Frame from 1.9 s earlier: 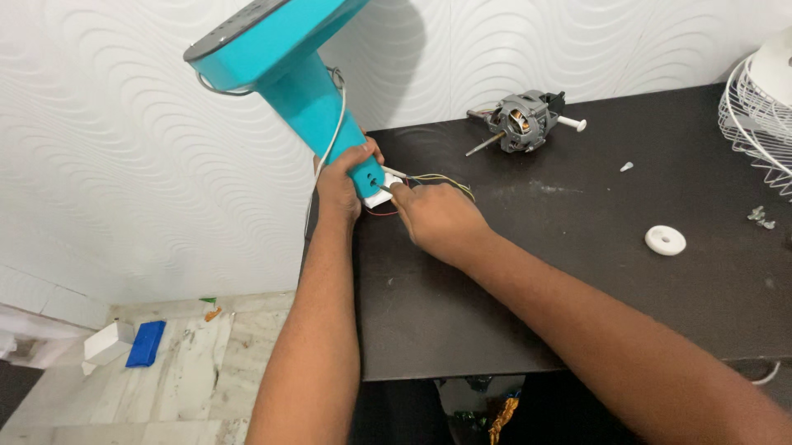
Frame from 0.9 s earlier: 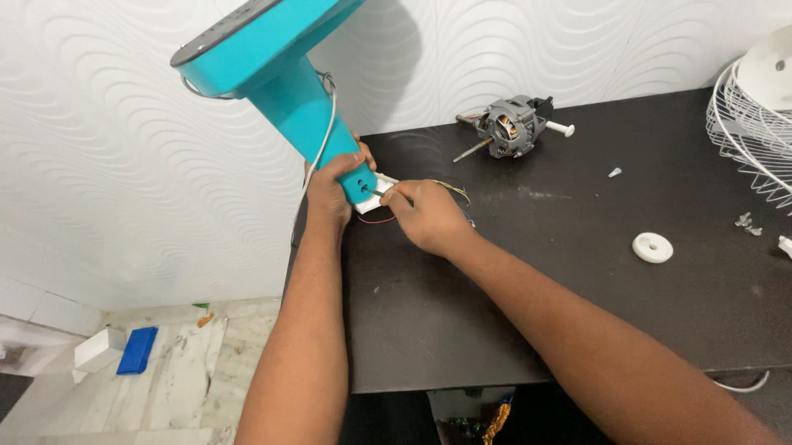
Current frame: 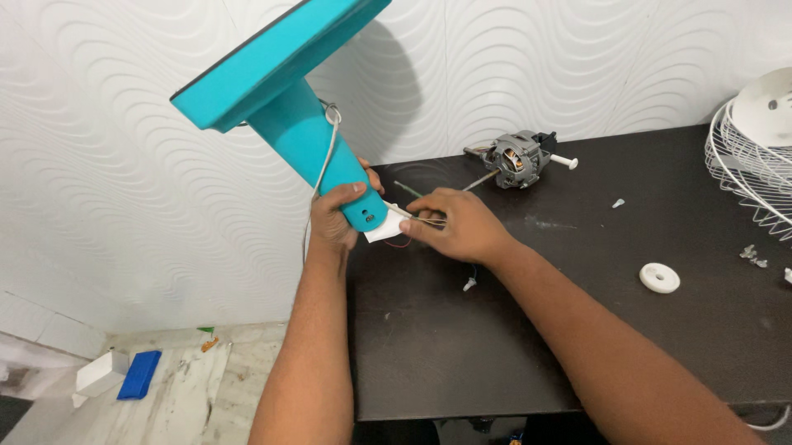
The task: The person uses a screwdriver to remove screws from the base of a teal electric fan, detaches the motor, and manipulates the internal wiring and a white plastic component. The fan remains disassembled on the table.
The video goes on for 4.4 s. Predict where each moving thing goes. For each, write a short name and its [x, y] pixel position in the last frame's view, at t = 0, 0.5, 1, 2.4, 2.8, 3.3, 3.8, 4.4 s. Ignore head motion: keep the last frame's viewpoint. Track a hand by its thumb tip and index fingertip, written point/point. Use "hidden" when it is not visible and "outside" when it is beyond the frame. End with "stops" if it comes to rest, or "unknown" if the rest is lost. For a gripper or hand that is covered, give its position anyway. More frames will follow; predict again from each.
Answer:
teal fan base with neck: [282, 114] [315, 105] [296, 113] [219, 201] [224, 190] [230, 187] [236, 189] [243, 174]
green-handled screwdriver: [417, 195] [433, 178] [429, 251] [535, 201] [542, 194] stops
left hand: [359, 188]/[363, 163] [365, 188]/[388, 170] [370, 187]/[387, 164] [305, 162]/[322, 148] [328, 164]/[337, 151] [345, 168]/[349, 153] [354, 171]/[347, 147] [354, 168]/[350, 140]
right hand: [411, 226]/[414, 210] [431, 198]/[424, 188] [416, 239]/[409, 231] [536, 197]/[549, 210] [546, 173]/[564, 174] [505, 158]/[553, 126] [502, 172]/[544, 140] [500, 159]/[544, 118]

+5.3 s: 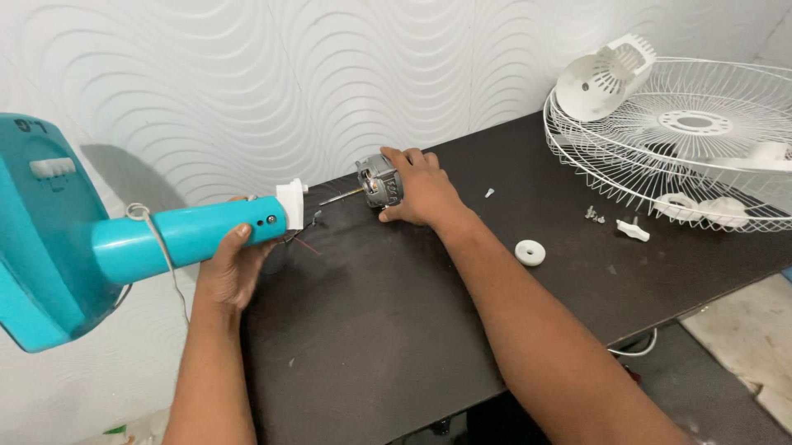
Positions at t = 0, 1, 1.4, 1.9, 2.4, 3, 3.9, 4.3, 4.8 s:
teal fan base with neck: [109, 251] [126, 251] [127, 244] [120, 233] [138, 219] [199, 214] [265, 204] [279, 212] [279, 212]
white wing knob with bolt: [632, 230] [632, 230] [632, 230] [632, 230] [632, 230] [632, 230] [627, 236] [625, 238] [620, 252]
left hand: [250, 226]/[249, 199] [265, 231]/[261, 203] [265, 229]/[263, 204] [269, 228]/[265, 204] [274, 226]/[269, 205] [283, 216]/[274, 195] [309, 217]/[284, 195] [319, 226]/[306, 205] [317, 225]/[305, 208]
right hand: [386, 222]/[385, 149] [380, 216]/[392, 155] [383, 225]/[385, 159] [380, 220]/[379, 152] [456, 184]/[472, 183] [488, 177]/[494, 186] [614, 231]/[625, 209] [615, 231]/[628, 230] [610, 249]/[629, 249]

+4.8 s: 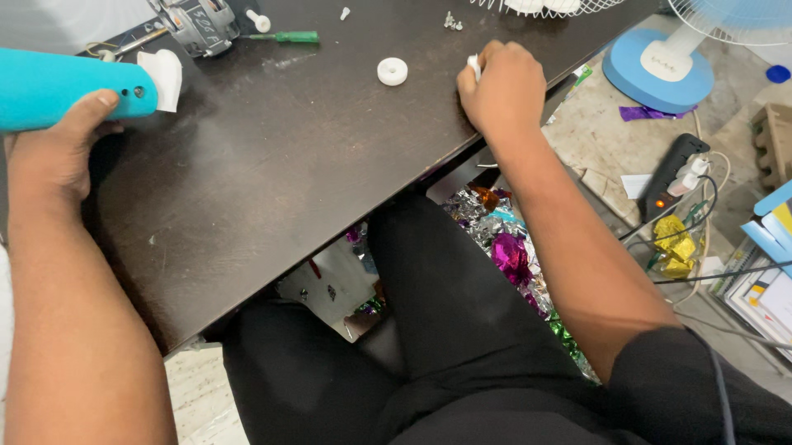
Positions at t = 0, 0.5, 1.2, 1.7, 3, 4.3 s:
teal fan base with neck: [31, 90] outside outside outside outside outside
white wing knob with bolt: [474, 66] [228, 206] outside [35, 67] [38, 92] [94, 104]
left hand: [107, 102]/[81, 82] [84, 114]/[48, 101] [49, 115]/[46, 102] [8, 105]/[18, 98] [25, 107]/[40, 100] [81, 112]/[70, 92]
right hand: [467, 69]/[484, 66] [239, 222]/[241, 207] outside [62, 70]/[65, 79] [67, 88]/[67, 95] [97, 94]/[101, 86]

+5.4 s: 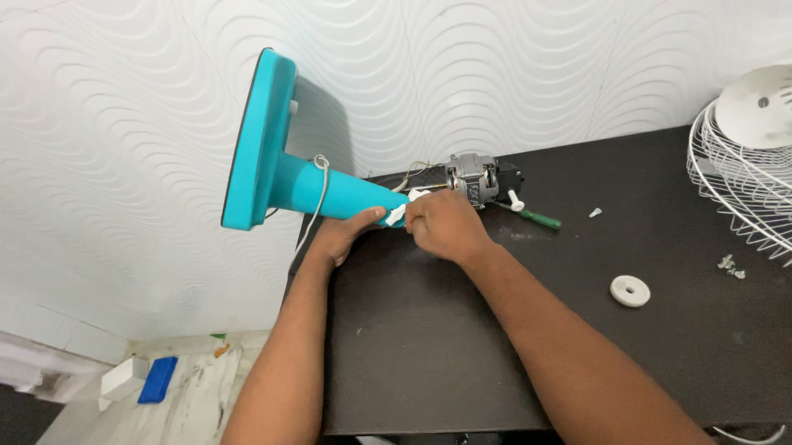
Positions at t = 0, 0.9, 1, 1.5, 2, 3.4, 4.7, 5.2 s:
teal fan base with neck: [295, 183] [299, 186] [295, 195] [302, 183] [303, 184] [287, 188] [294, 185] [267, 200]
white wing knob with bolt: [396, 215] [404, 217] [398, 214] [382, 219] [376, 218] [374, 206] [386, 206] [411, 258]
left hand: [380, 210]/[380, 195] [384, 213]/[376, 202] [383, 211]/[378, 200] [383, 210]/[380, 199] [382, 206]/[379, 195] [375, 200]/[373, 192] [376, 201]/[373, 193] [355, 198]/[361, 188]
right hand: [419, 217]/[410, 222] [419, 203]/[403, 199] [418, 208]/[406, 200] [393, 226]/[390, 208] [407, 200]/[391, 197] [385, 207]/[402, 193] [404, 212]/[399, 196] [485, 177]/[497, 174]

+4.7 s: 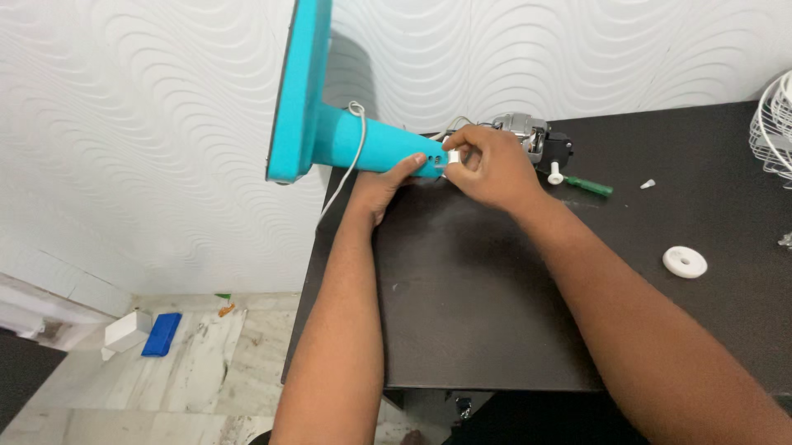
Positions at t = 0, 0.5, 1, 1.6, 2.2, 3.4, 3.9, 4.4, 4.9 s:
teal fan base with neck: [332, 135] [303, 149] [304, 153] [303, 154] [311, 155] [353, 140] [365, 142] [364, 133] [374, 124]
green-handled screwdriver: [580, 184] [580, 184] [581, 177] [472, 142] [462, 149] [460, 167] [464, 165] [454, 178] [437, 177]
white wing knob with bolt: [453, 158] [470, 214] stops
left hand: [420, 158]/[412, 150] [399, 153]/[400, 144] [401, 158]/[405, 142] [405, 154]/[405, 142] [409, 156]/[411, 145] [431, 170]/[427, 157] [431, 170]/[426, 162] [424, 151]/[401, 147] [426, 153]/[394, 144]
right hand: [453, 171]/[447, 154] [543, 138]/[555, 137] [603, 182]/[620, 184] [465, 140]/[462, 132] [452, 147]/[453, 141] [444, 173]/[440, 162] [449, 159]/[439, 166] [437, 172]/[435, 170] [428, 183]/[435, 172]

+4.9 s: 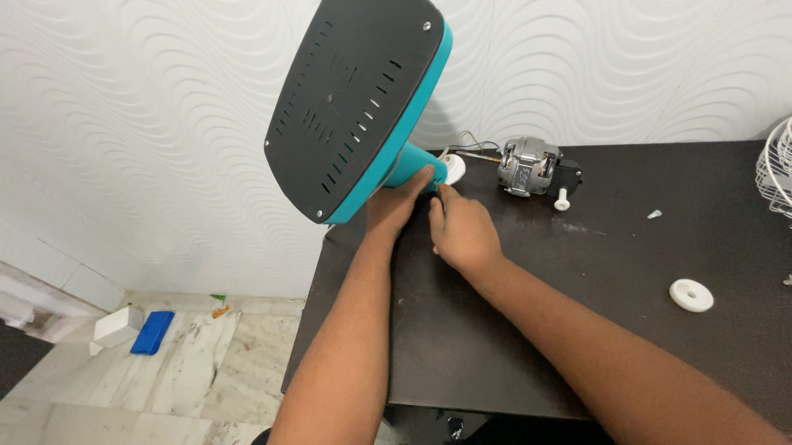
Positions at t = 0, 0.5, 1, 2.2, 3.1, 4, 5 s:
teal fan base with neck: [381, 138] [390, 135] [354, 138] [318, 121] [321, 135] [319, 160] [335, 163]
green-handled screwdriver: [441, 195] [438, 196] [461, 195] [486, 147] [480, 148] [495, 140] [495, 148]
left hand: [431, 171]/[399, 159] [438, 172]/[418, 165] [420, 160]/[410, 158] [391, 156]/[388, 127] [391, 149]/[384, 138] [391, 158]/[393, 141] [410, 172]/[405, 158]
right hand: [432, 201]/[439, 190] [431, 212]/[442, 188] [441, 184]/[433, 180] [463, 168]/[461, 155] [459, 159]/[454, 160] [447, 180]/[470, 129] [454, 192]/[470, 142]

